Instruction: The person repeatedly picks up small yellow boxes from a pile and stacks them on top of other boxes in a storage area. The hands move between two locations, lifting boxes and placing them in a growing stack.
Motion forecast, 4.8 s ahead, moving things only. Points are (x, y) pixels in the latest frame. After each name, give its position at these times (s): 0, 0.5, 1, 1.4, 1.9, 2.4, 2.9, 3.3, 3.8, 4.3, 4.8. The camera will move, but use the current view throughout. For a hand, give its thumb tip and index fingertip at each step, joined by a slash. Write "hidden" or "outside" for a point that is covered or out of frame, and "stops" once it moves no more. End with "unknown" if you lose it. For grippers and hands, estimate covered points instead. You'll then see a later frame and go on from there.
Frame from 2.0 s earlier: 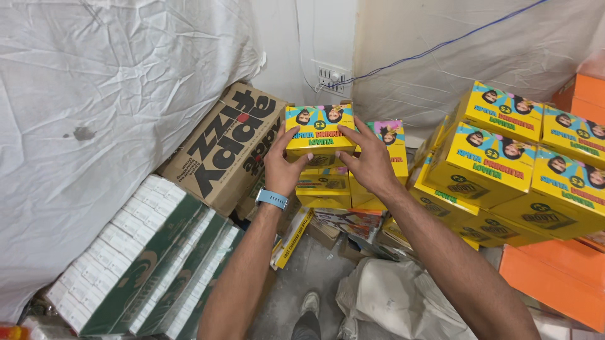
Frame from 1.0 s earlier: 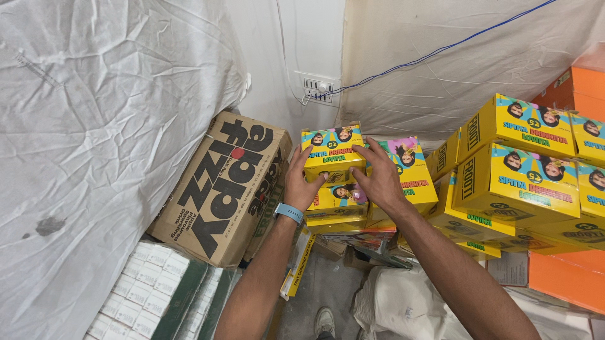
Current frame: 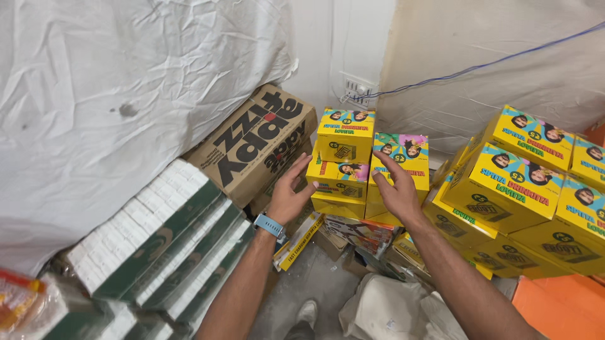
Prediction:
left hand: (316, 184)/(311, 157) (275, 298)/(256, 260) outside outside unknown
right hand: (377, 175)/(376, 151) (319, 268)/(310, 232) outside outside unknown

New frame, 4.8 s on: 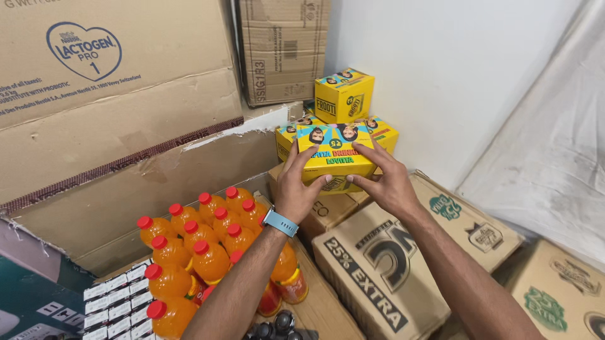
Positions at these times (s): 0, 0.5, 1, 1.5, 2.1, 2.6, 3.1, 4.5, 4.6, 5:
small yellow Frooti box: (336, 157) (398, 241) outside hidden hidden hidden hidden hidden hidden hidden
left hand: (328, 176)/(318, 144) (375, 279)/(375, 236) outside unknown
right hand: (350, 181)/(351, 142) (404, 299)/(427, 256) outside unknown

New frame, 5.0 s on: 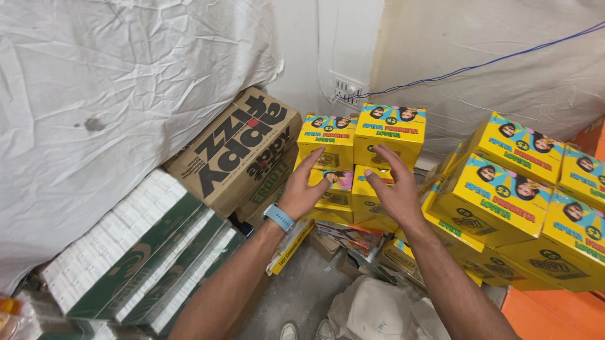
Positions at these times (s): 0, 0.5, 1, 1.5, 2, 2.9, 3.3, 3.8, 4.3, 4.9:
left hand: (329, 178)/(323, 146) (196, 244)/(184, 210) outside outside unknown
right hand: (369, 172)/(376, 146) (235, 217)/(233, 185) outside outside unknown

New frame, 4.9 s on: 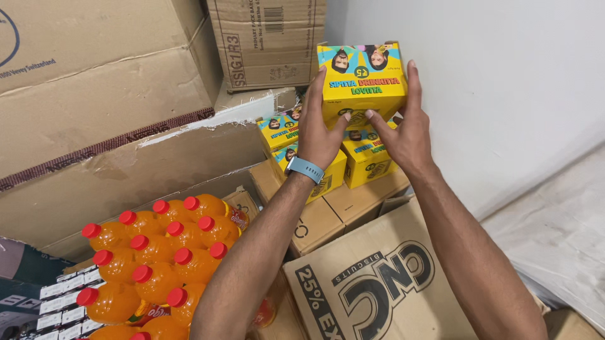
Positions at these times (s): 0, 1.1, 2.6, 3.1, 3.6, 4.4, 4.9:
small yellow Frooti box: (362, 83) outside hidden hidden hidden hidden hidden
left hand: (346, 116)/(324, 69) outside unknown
right hand: (368, 112)/(411, 61) outside unknown

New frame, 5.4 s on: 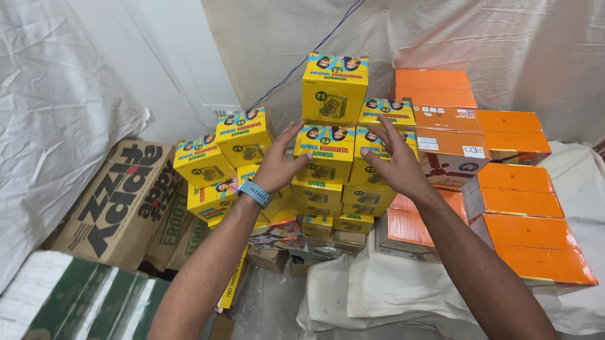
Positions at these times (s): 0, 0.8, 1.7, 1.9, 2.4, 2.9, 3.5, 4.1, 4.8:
left hand: (311, 155)/(303, 122) (275, 323)/(246, 282) unknown
right hand: (364, 153)/(380, 116) (330, 267)/(314, 234) unknown

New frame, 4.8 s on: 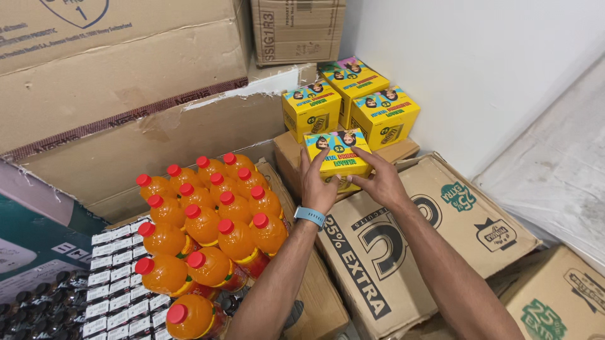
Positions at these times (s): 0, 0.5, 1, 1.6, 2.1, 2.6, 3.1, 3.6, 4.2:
small yellow Frooti box: (338, 160) (373, 230) outside hidden hidden hidden hidden hidden hidden
left hand: (339, 176)/(330, 147) (360, 248)/(365, 214) outside unknown
right hand: (350, 180)/(352, 147) (385, 263)/(400, 228) outside unknown

